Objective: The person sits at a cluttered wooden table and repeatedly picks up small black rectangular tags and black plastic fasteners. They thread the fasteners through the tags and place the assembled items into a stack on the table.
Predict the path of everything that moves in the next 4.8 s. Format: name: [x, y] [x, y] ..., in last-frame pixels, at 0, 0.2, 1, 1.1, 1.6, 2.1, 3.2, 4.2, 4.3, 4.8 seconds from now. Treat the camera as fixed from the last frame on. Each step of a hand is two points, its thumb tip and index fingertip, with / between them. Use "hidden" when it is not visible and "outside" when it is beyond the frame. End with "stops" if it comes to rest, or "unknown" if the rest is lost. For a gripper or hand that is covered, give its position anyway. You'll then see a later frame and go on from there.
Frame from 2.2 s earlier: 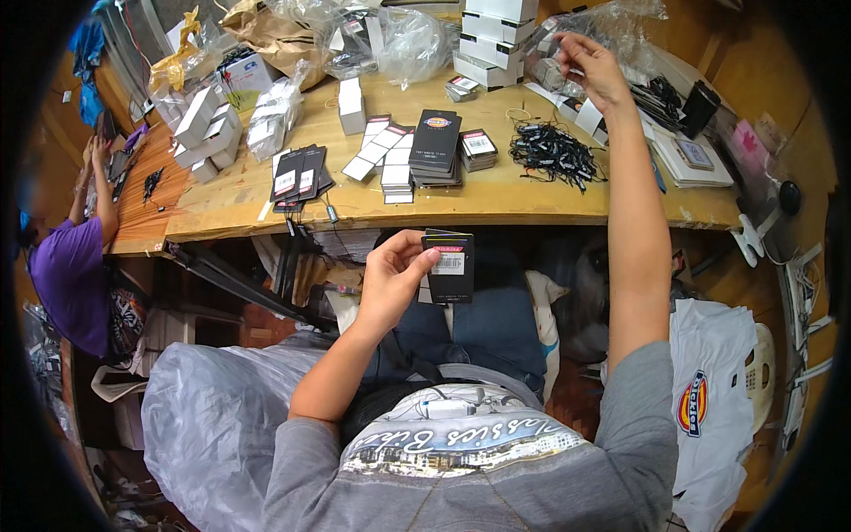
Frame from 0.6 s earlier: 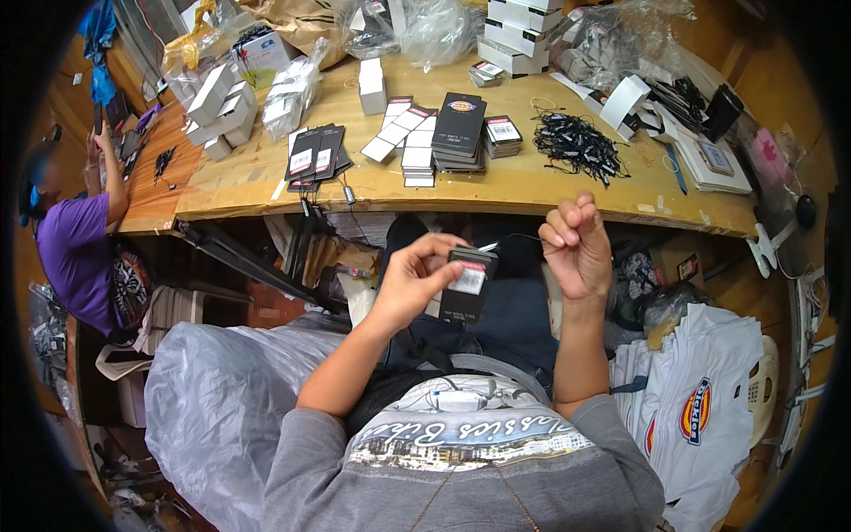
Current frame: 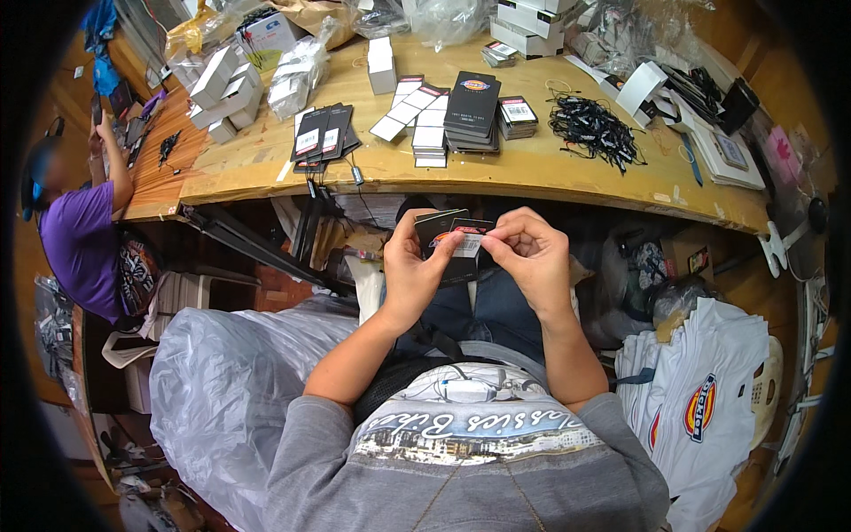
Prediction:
bundle of black hang tags with barcode label: [452, 243] [449, 239] [463, 236] [465, 239] [478, 237] [463, 241] [441, 279] [459, 264] [463, 266] [463, 274]
black string fastener: [487, 235] [483, 238] hidden hidden hidden hidden [471, 255] [486, 253] stops
left hand: [459, 236]/[444, 219] [461, 240]/[443, 223] [445, 243]/[443, 220] [450, 246]/[448, 224] [447, 260]/[464, 232] [443, 244]/[449, 226] [456, 255]/[454, 250] [442, 250]/[452, 234] [446, 251]/[456, 237] [461, 256]/[460, 236]
right hand: [486, 242]/[492, 237] [483, 244]/[490, 242] [489, 243]/[497, 238] [487, 242]/[495, 236] [489, 244]/[496, 239] [477, 254]/[488, 246] [466, 266]/[475, 258] [495, 255]/[490, 246] stops

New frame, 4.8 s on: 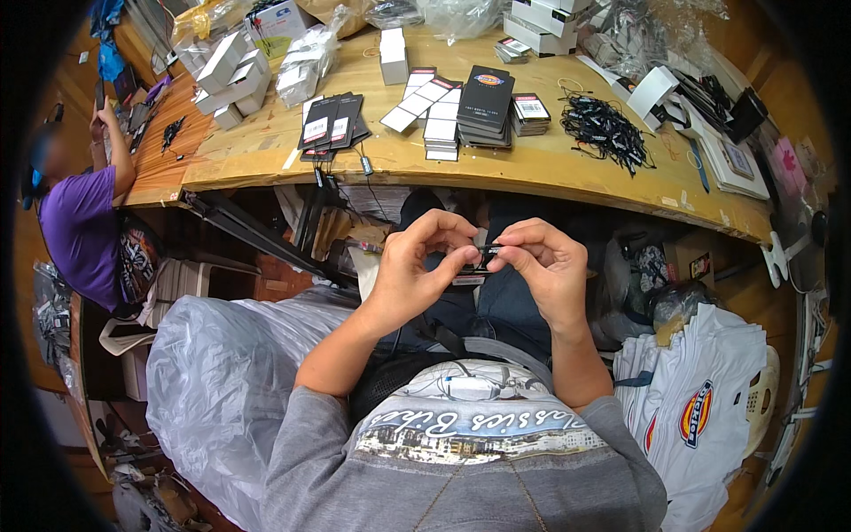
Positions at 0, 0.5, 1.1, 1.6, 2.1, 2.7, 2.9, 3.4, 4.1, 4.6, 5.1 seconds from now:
bundle of black hang tags with barcode label: [472, 270] [468, 280] [475, 281] [492, 267] [526, 255] [466, 198] [351, 129] [338, 123] stops
black string fastener: [488, 249] [490, 249] [490, 252] [523, 224] [546, 186] [528, 194] [404, 192] [367, 164] stops
long white panel tag: [415, 104] [415, 104] [415, 104] [415, 104] [415, 104] [415, 104] [415, 104] [415, 104] [408, 104] [425, 99] [441, 200]
black Dickies tag: [485, 96] [485, 96] [485, 96] [485, 96] [485, 96] [485, 96] [485, 96] [485, 96] [488, 71] [467, 95] [466, 149]
left hand: [471, 251]/[471, 231] [473, 254]/[469, 234] [478, 254]/[474, 235] [489, 207]/[516, 211] [537, 220]/[539, 217] [438, 202]/[445, 175] [341, 110]/[354, 107] [407, 88]/[400, 81] [424, 101]/[398, 81] [433, 66]/[433, 68] [450, 120]/[447, 132]
right hand: [503, 251]/[503, 240] [508, 248]/[504, 242] [504, 252]/[504, 246] [536, 221]/[543, 204] [551, 168]/[561, 170] [535, 186]/[542, 176] [425, 208]/[418, 194] [476, 92]/[480, 75] [495, 57]/[504, 39] [488, 59]/[488, 45] [531, 101]/[534, 87]

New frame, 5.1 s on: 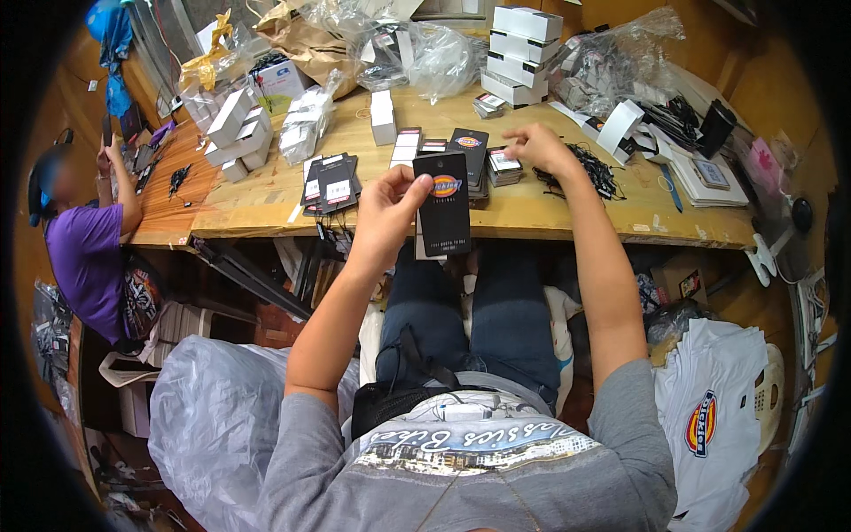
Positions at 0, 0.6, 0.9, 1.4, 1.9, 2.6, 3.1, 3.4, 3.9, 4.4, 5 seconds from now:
long white panel tag: [420, 247] [435, 276] [459, 289] hidden hidden hidden hidden hidden hidden hidden [433, 264]
black Dickies tag: [443, 203] [456, 236] [478, 269] [472, 285] [480, 280] [452, 299] [463, 307] [454, 308] [438, 275] [451, 277] [453, 272]
small barcode tag: [504, 160] [513, 148] [482, 237] [479, 259] [487, 260] [462, 285] [477, 293] [467, 287] [461, 274] [465, 272] [464, 280]
black string fastener: hidden hidden hidden [603, 196] [627, 134] [508, 258] [522, 264] [507, 272] [478, 272] hidden hidden
left hand: [430, 179]/[428, 190] [446, 212]/[448, 204] [464, 239]/[464, 229] [465, 253]/[466, 241] [472, 257]/[475, 246] [449, 282]/[452, 270] [465, 290]/[467, 276] [454, 280]/[452, 276] [447, 272]/[431, 262] [450, 285]/[445, 269] [442, 280]/[435, 270]
right hand: [505, 152]/[507, 138] [516, 148]/[520, 136] [488, 231]/[497, 213] [605, 197]/[608, 200] [633, 134]/[632, 129] [557, 251]/[556, 244] [607, 230]/[596, 233] [599, 238]/[581, 234] [483, 277]/[482, 270] [481, 275]/[482, 276] [476, 282]/[482, 280]

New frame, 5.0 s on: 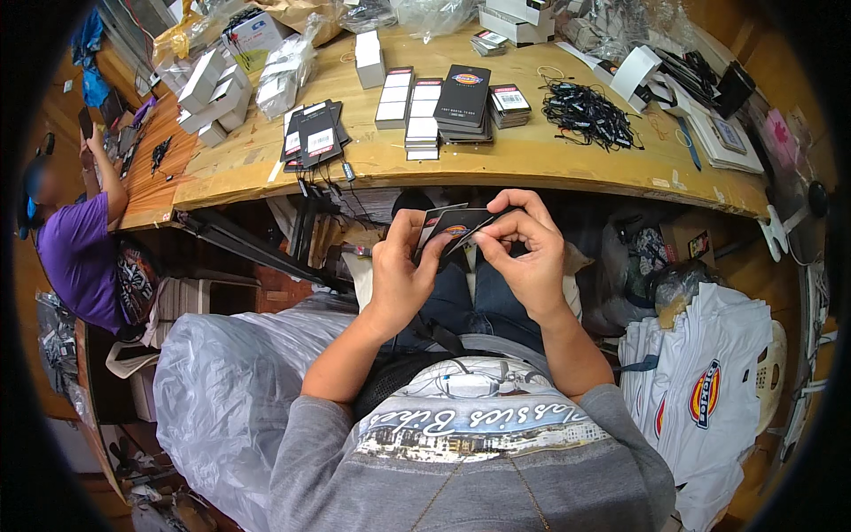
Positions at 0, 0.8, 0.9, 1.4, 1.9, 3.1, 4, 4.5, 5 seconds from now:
long white panel tag: [431, 221] [450, 225] [449, 224] [462, 234] hidden [440, 288] [456, 272] [452, 284] [452, 275]
black Dickies tag: [455, 229] [462, 235] [463, 235] [471, 234] [463, 243] [439, 286] [449, 276] [457, 276] [464, 272]
black string fastener: hidden hidden hidden hidden hidden [457, 270] [486, 251] [477, 244] [478, 242]
left hand: [442, 235]/[435, 224] [435, 239]/[446, 223] [432, 231]/[442, 214] [444, 243]/[458, 221] [444, 247]/[460, 231] [441, 256]/[438, 258] [431, 238]/[440, 223] [457, 248]/[459, 238] [461, 247]/[445, 234]
right hand: [481, 238]/[489, 236] [478, 238]/[485, 237] [479, 239]/[488, 237] [479, 243]/[490, 239] [475, 247]/[483, 243] [469, 272]/[468, 261] [501, 258]/[492, 244] [491, 241]/[489, 231] [494, 241]/[490, 231]

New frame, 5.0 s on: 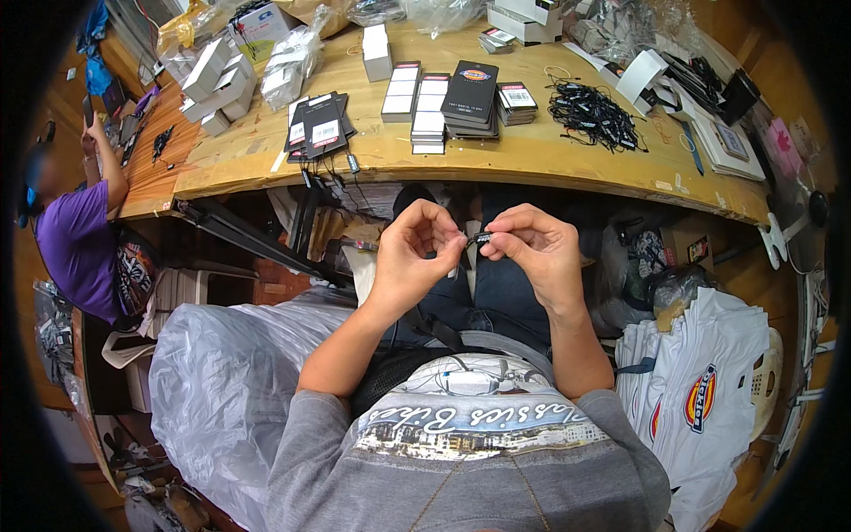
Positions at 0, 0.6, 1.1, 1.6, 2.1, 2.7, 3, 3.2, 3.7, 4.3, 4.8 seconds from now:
long white panel tag: [455, 270] [481, 256] [514, 264] [514, 277] hidden hidden hidden hidden hidden hidden hidden
black Dickies tag: [469, 266] [488, 252] [536, 251] [522, 245] [430, 183] [321, 121] stops
small barcode tag: hidden [495, 240] [536, 221] [526, 221] [430, 181] [316, 129] stops
black string fastener: [481, 238] [515, 210] [529, 177] [529, 173] [513, 176] [353, 163] stops
long white panel tag: [429, 102] [429, 102] [429, 102] [429, 102] [429, 102] [429, 102] [429, 102] [429, 102] [426, 86] [410, 78] [457, 196]
black Dickies tag: [471, 92] [471, 92] [471, 92] [471, 92] [471, 92] [471, 92] [471, 92] [471, 92] [471, 92] [468, 81] [456, 131]
left hand: [464, 242]/[450, 229] [494, 214]/[488, 194] [501, 207]/[514, 211] [528, 230]/[524, 218] [407, 176]/[427, 161] [364, 82]/[373, 78] [423, 95]/[430, 61] [420, 111]/[431, 63] [420, 76]/[423, 39] [392, 45]/[386, 44] [440, 92]/[435, 92]
right hand: [498, 237]/[494, 227] [530, 206]/[534, 190] [535, 159]/[541, 154] [531, 160]/[537, 157] [521, 171]/[521, 161] [494, 482]/[488, 426] outside outside [461, 80]/[442, 60] [470, 59]/[478, 45] [497, 55]/[486, 52]

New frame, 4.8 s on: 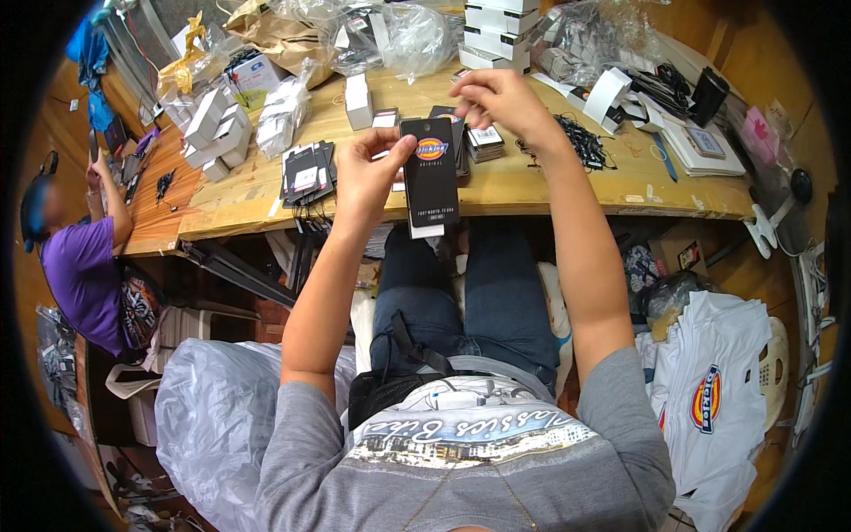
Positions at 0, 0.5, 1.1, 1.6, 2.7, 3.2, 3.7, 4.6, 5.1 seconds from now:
long white panel tag: [425, 230] [433, 266] [462, 282] [438, 285] [451, 286] [457, 289] [438, 303] [437, 247] hidden
black Dickies tag: [431, 172] [440, 211] [464, 241] [445, 255] [477, 262] [491, 263] [456, 274] [447, 243] [440, 236]
small barcode tag: [485, 134] [488, 124] [465, 204] [453, 222] [492, 239] [509, 241] [466, 248] [468, 236] [467, 239]
black string fastener: hidden hidden hidden [597, 129] [597, 95] [514, 199] [518, 244] [480, 237] [482, 233]
left hand: [413, 138]/[409, 138] [426, 177]/[421, 180] [453, 205]/[444, 205] [441, 213]/[436, 209] [478, 227]/[481, 215] [497, 231]/[497, 220] [454, 238]/[450, 234] [452, 249]/[445, 230] [434, 250]/[441, 216]
right hand: [464, 97]/[454, 95] [490, 125]/[496, 106] [471, 197]/[477, 180] [598, 123]/[594, 121] [605, 107]/[597, 82] [537, 171]/[521, 154] [574, 185]/[573, 166] [480, 242]/[486, 241] [483, 236]/[490, 235]

